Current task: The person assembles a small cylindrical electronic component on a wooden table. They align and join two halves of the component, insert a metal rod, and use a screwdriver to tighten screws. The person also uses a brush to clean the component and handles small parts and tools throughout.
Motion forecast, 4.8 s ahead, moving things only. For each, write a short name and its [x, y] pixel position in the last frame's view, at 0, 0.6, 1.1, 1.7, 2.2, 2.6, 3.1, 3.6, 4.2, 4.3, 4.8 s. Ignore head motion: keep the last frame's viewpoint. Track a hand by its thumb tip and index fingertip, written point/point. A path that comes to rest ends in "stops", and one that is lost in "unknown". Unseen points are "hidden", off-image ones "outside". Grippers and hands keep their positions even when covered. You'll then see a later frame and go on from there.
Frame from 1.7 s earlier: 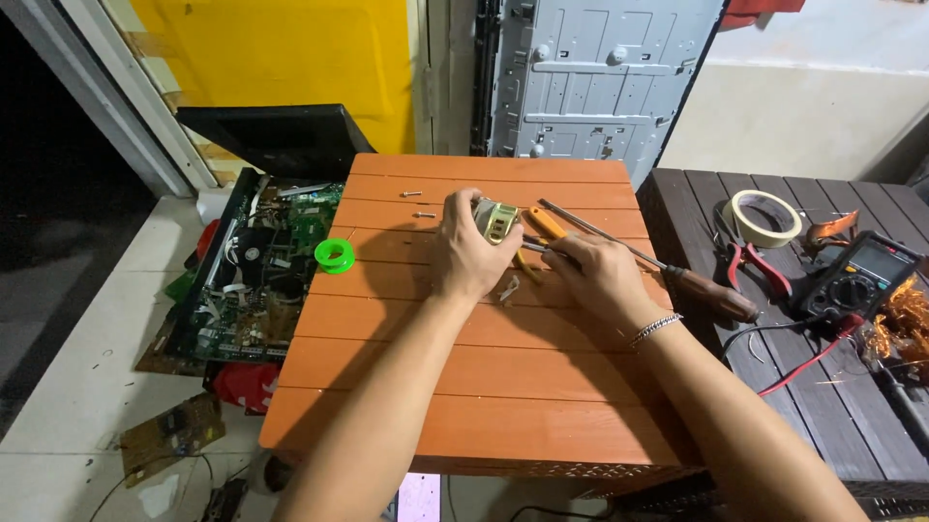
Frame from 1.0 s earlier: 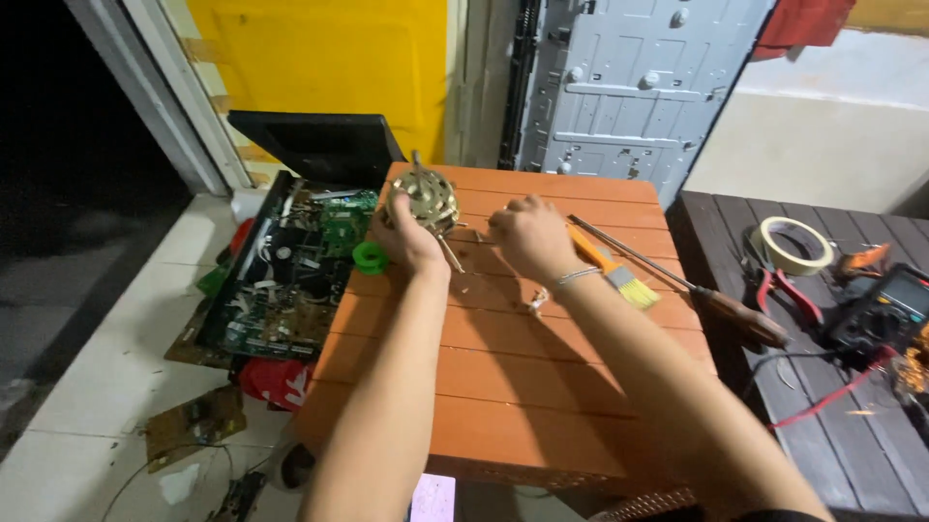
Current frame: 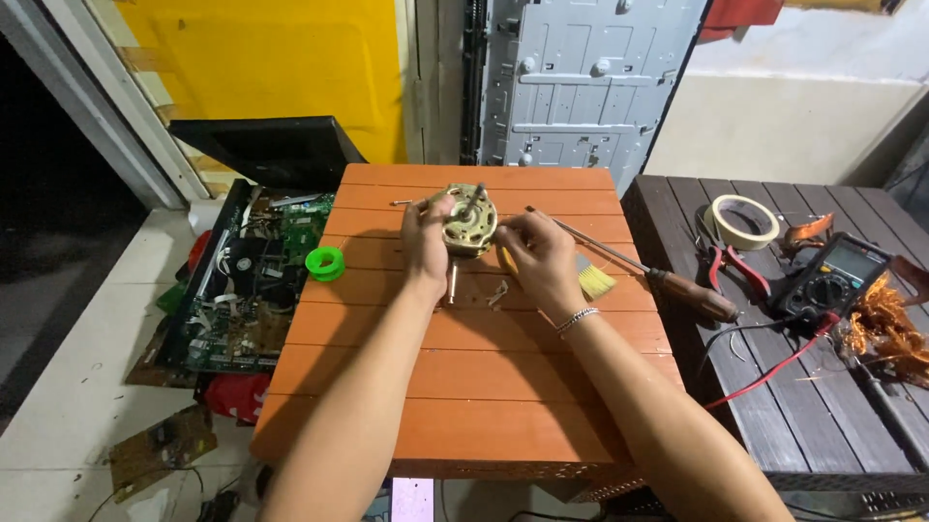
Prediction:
small metal electric motor with shaft: [464, 220] [463, 229] [472, 239] stops
left hand: [462, 189]/[452, 198] [460, 195]/[452, 210] [469, 209]/[452, 222] [473, 208]/[471, 196] [501, 235]/[496, 234] [498, 232]/[495, 236] [497, 231]/[495, 236] [502, 230]/[493, 239] [494, 241]/[496, 237] stops
right hand: [499, 233]/[499, 231] [530, 228]/[518, 217] [531, 227]/[527, 215] [518, 228]/[516, 226] [522, 221]/[514, 217] [515, 227]/[506, 233] [516, 230]/[510, 243] [505, 246]/[505, 236] [495, 256]/[496, 247] stops

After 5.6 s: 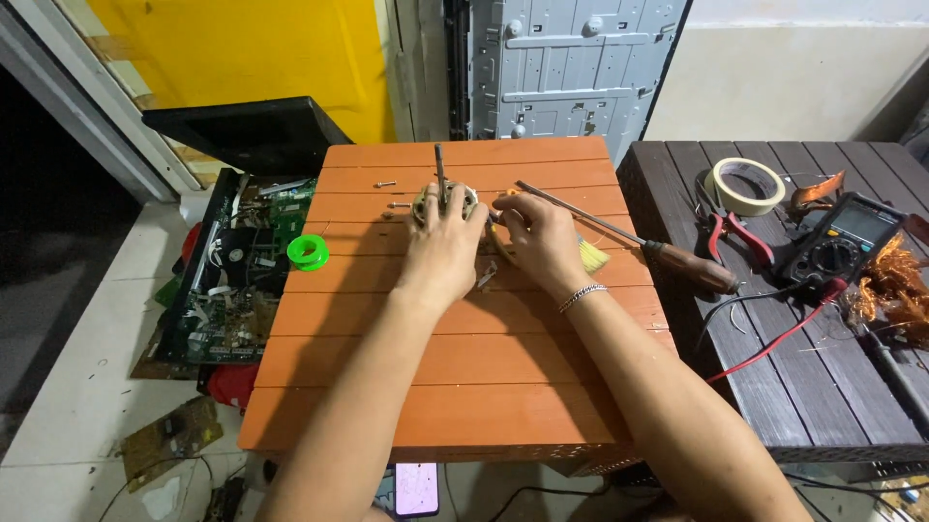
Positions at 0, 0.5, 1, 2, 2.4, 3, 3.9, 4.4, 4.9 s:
small metal electric motor with shaft: [447, 210] [447, 208] [465, 202] [468, 198] [467, 198] stops
left hand: [451, 252]/[477, 222] [454, 227]/[470, 209] [483, 214]/[471, 195] [490, 217]/[474, 201] [487, 215]/[472, 200] [482, 217]/[471, 198] [482, 219]/[472, 200] [477, 217]/[471, 198] [475, 215]/[465, 197]
right hand: [511, 216]/[495, 204] [494, 226]/[488, 212] [491, 217]/[491, 208] stops

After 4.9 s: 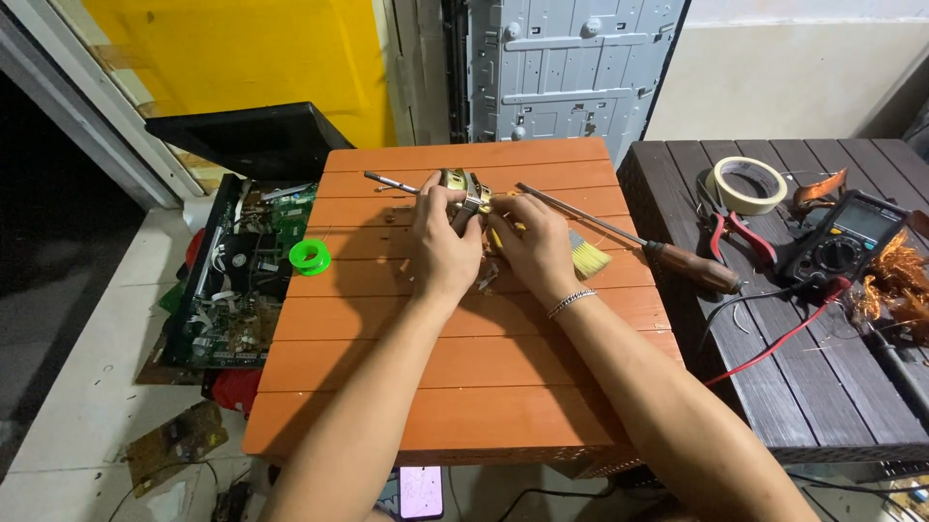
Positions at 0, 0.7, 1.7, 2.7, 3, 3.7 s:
right hand: [488, 215]/[491, 205] [492, 217]/[489, 198] [490, 217]/[487, 205] [492, 214]/[495, 205] [491, 212]/[493, 205] [501, 197]/[503, 204]

